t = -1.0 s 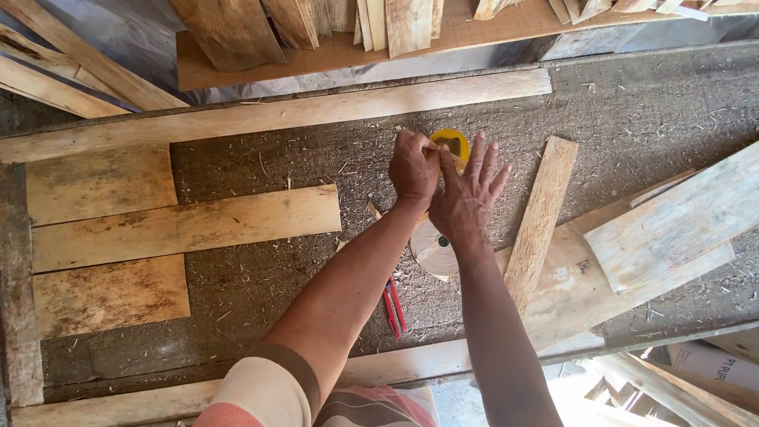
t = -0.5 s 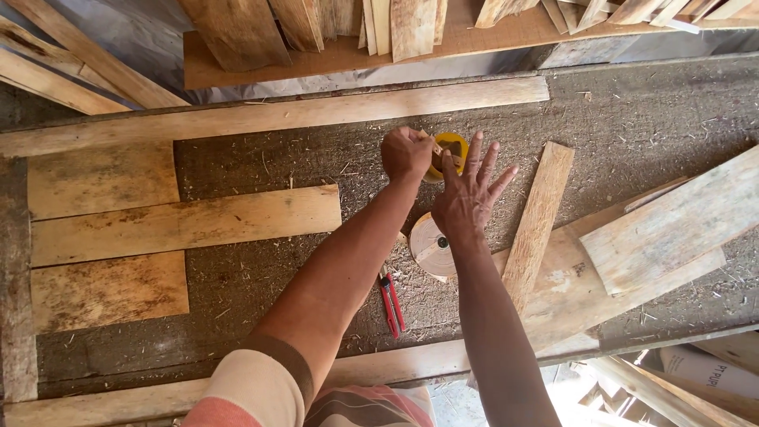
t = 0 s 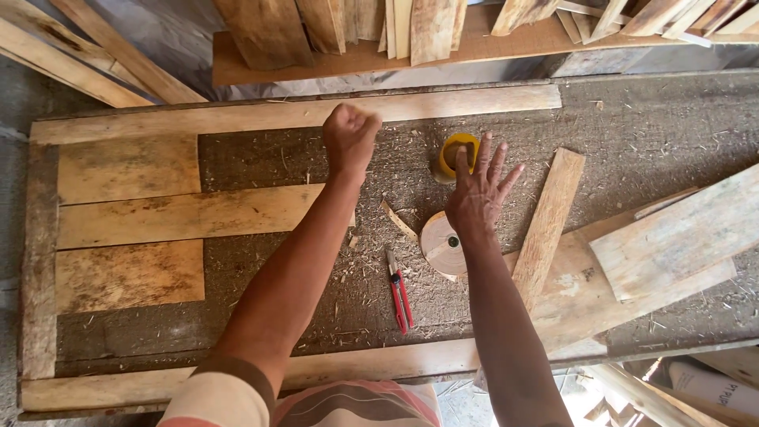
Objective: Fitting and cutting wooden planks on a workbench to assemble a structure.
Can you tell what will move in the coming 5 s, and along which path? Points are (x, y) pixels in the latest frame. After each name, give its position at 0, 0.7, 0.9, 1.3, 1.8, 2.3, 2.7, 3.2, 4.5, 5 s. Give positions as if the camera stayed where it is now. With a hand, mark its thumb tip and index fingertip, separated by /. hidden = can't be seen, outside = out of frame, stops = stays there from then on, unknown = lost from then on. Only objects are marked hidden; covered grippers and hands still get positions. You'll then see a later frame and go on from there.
red utility knife: (400, 294) (387, 272) (376, 269) (292, 282) outside outside outside outside outside outside
short strip of brown paper tape: (382, 123) (278, 291) (249, 313) (159, 366) (79, 425) (55, 413) (74, 387) (77, 348) (66, 267) (70, 266)
left hand: (375, 117)/(367, 118) (269, 264)/(271, 256) (238, 289)/(243, 286) (151, 358)/(162, 362) (76, 426)/(87, 423) (48, 420)/(61, 416) (73, 392)/(84, 391) (84, 347)/(96, 351) (71, 278)/(76, 283) (69, 278)/(75, 280)
right hand: (468, 188)/(461, 149) (393, 280)/(410, 258) (393, 275)/(404, 259) (323, 276)/(332, 269) (68, 405)/(70, 393) (48, 417)/(57, 400) (66, 389)/(81, 377) (57, 349)/(77, 338) (53, 253)/(70, 251) (56, 252)/(74, 250)

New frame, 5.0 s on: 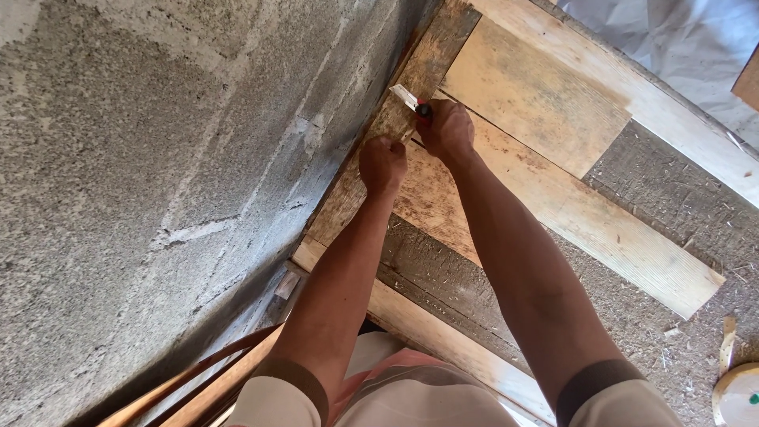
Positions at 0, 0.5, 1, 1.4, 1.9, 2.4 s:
red utility knife: (420, 108) (440, 100) (433, 97) (441, 115) (431, 163) (426, 162)
short strip of brown paper tape: (409, 135) (414, 137) (408, 133) (407, 151) (406, 160) (405, 158)
right hand: (416, 114)/(423, 121) (434, 110)/(437, 107) (409, 130)/(441, 108) (438, 125)/(447, 116) (435, 173)/(437, 160) (429, 170)/(430, 160)

